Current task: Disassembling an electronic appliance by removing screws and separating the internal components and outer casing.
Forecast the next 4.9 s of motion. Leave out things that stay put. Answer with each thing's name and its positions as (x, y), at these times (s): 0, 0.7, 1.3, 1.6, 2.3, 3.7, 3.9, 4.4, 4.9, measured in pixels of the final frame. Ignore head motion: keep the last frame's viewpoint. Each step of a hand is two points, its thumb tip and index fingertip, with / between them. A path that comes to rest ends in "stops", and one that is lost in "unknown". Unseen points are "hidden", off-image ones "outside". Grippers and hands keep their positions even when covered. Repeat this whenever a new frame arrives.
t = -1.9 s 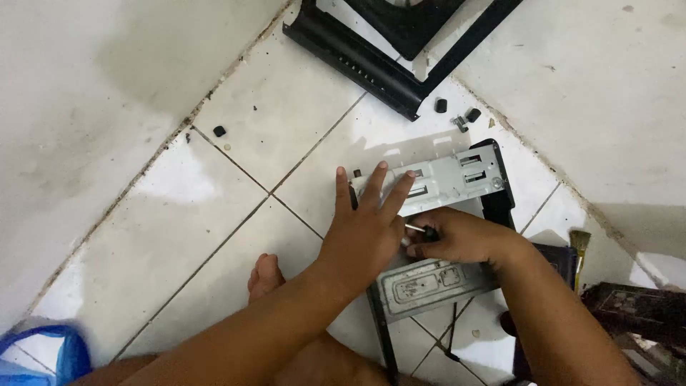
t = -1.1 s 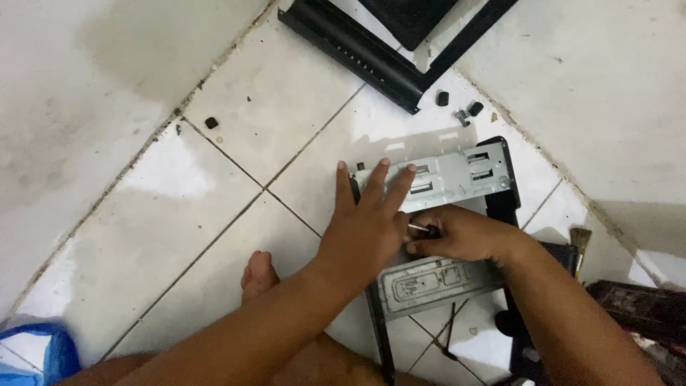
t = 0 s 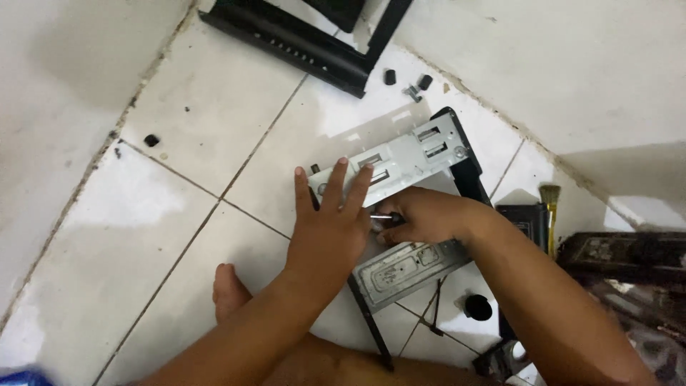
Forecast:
left hand: (351, 217)/(353, 212) (359, 211)/(355, 213) (357, 205)/(356, 204) (362, 204)/(358, 206) (355, 209)/(356, 205) stops

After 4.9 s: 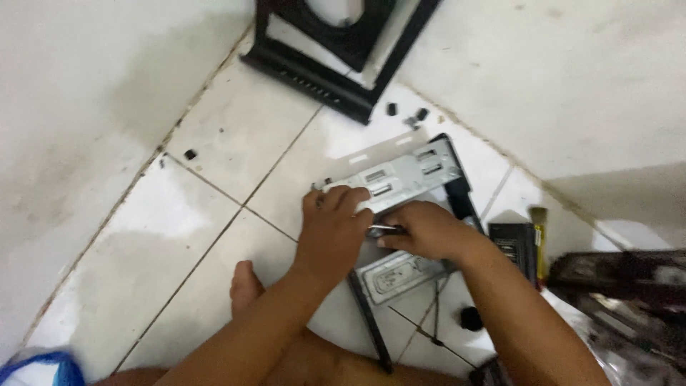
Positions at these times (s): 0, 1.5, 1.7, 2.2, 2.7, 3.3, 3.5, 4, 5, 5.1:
metal gas stove chassis with burner: (397, 225) (478, 354) (457, 362) (383, 278) (381, 275) (379, 274) (382, 273) (385, 255) stops
black-handled screwdriver: (392, 228) (545, 355) (548, 354) (482, 325) (464, 316) (462, 327) (458, 325) (459, 306) (460, 326) (461, 327)
thin black ignition wire: (436, 313) (436, 313) (436, 313) (436, 313) (436, 313) (436, 313) (436, 313) (433, 264) (426, 172) (402, 146)
left hand: (361, 217)/(363, 223) (334, 353)/(325, 279) outside/(299, 322) (319, 299)/(298, 256) (317, 315)/(301, 263) (313, 296)/(295, 257) (318, 302)/(297, 259) (333, 271)/(323, 244) (396, 176)/(391, 186) (400, 159)/(397, 173)
right hand: (383, 240)/(394, 238) (586, 339)/(545, 334) (544, 336)/(516, 337) (461, 314)/(457, 296) (443, 316)/(445, 293) (444, 325)/(442, 301) (436, 327)/(440, 305) (452, 313)/(451, 290) (439, 342)/(443, 302) (441, 342)/(441, 301)

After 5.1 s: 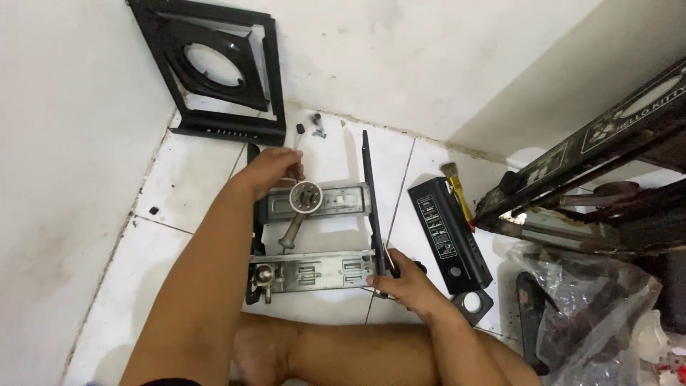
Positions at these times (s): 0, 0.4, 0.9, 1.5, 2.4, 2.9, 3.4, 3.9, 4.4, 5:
metal gas stove chassis with burner: (316, 231) (311, 235) (323, 228) (308, 204) (335, 216) stops
black-handled screwdriver: (392, 267) (389, 265) (410, 239) (370, 153) (386, 158) (365, 127) (247, 68) (258, 14) (276, 31) (458, 249)
black stove top cover with round opening: (217, 71) (217, 71) (217, 71) (217, 71) (217, 71) (217, 71) (188, 88) (191, 52) (199, 71) (220, 86)
thin black ignition wire: (297, 145) (273, 160) (258, 192) (238, 224) (249, 246) (247, 242) (242, 237) (260, 252) (249, 254) (246, 249)
left hand: (299, 155)/(301, 166) (274, 144)/(288, 149) (243, 186)/(249, 186) (257, 262)/(257, 259) (275, 271)/(279, 277) (247, 243)/(256, 248) (246, 236)/(256, 241) (263, 254)/(266, 261) (248, 252)/(255, 257) (228, 259)/(230, 259)
right hand: (372, 282)/(377, 254) (365, 278)/(374, 273) (388, 246)/(395, 243) (368, 160)/(370, 152) (380, 162)/(379, 156) (357, 139)/(343, 125) (237, 72)/(236, 86) (245, 18)/(246, 32) (256, 40)/(267, 27) (446, 253)/(447, 235)

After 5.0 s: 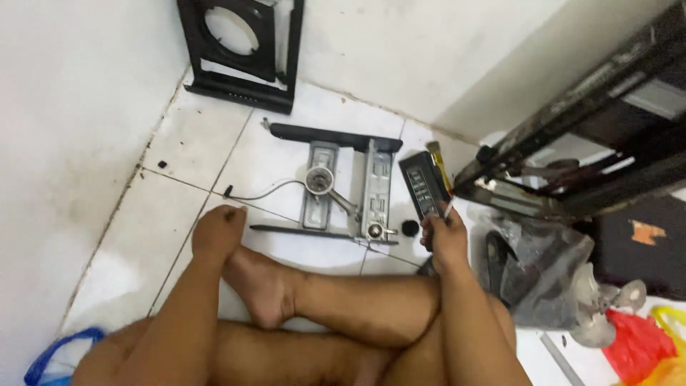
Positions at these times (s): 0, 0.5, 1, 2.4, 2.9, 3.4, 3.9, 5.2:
black-handled screwdriver: (446, 214) (397, 219) (396, 215) (402, 210) (395, 216) (396, 210) (414, 212) (387, 226)
left hand: (242, 214)/(239, 218) (261, 243)/(243, 226) (257, 240)/(252, 218) (250, 242)/(252, 232) (249, 242)/(251, 221) (240, 240)/(231, 219) (266, 253)/(220, 235) (268, 246)/(245, 221)
right hand: (436, 217)/(437, 204) (395, 222)/(394, 214) (396, 220)/(394, 208) (399, 218)/(396, 216) (391, 220)/(393, 223) (397, 217)/(397, 210) (415, 217)/(417, 208) (393, 219)/(400, 216)

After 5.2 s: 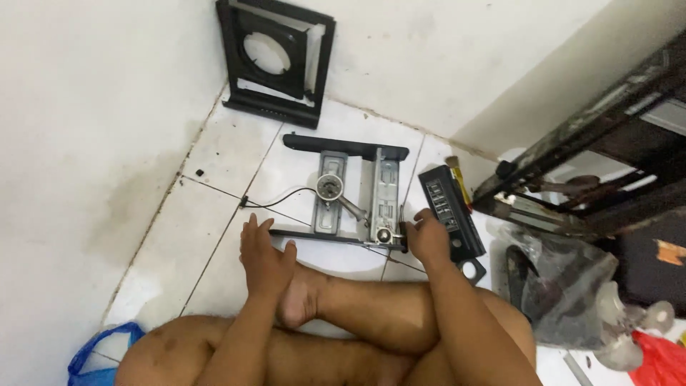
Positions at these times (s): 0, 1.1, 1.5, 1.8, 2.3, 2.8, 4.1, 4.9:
thin black ignition wire: (280, 200) (281, 162) (292, 158) (293, 179) (288, 185) (289, 184) (302, 172) (312, 170)
left hand: (291, 245)/(271, 221) (255, 167)/(251, 170) (271, 153)/(274, 149) (268, 151)/(267, 148) (280, 156)/(291, 151) (269, 153)/(281, 151) (276, 146)/(286, 141) (280, 169)/(278, 161)
right hand: (411, 224)/(417, 221) (404, 212)/(400, 213) (365, 198)/(385, 187) (371, 194)/(375, 179) stops

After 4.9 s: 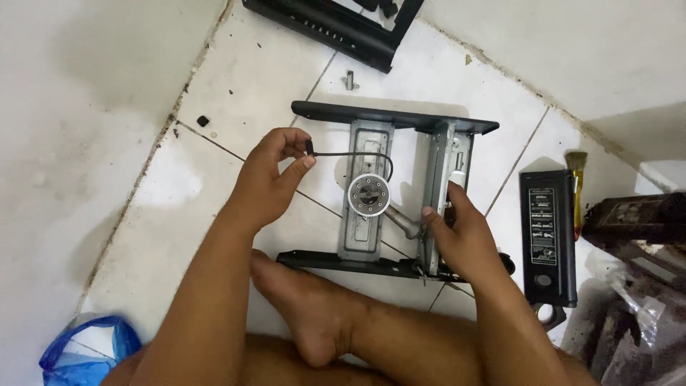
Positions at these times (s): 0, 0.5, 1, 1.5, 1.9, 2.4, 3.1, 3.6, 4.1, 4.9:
metal gas stove chassis with burner: (394, 196) (395, 197) (395, 197) (395, 197) (395, 197) (395, 197) (395, 197) (395, 197) (395, 197) (395, 174)
thin black ignition wire: (356, 153) (307, 169) stops
left hand: (311, 157)/(308, 140) (127, 138)/(123, 103) unknown
right hand: (429, 211)/(438, 186) (519, 200)/(510, 179) (582, 324)/(579, 307) (515, 295)/(502, 288) (493, 279)/(484, 290) (528, 277)/(536, 257) (506, 254)/(497, 252) (423, 263)/(415, 274) (412, 265)/(409, 278) (422, 253)/(418, 247)

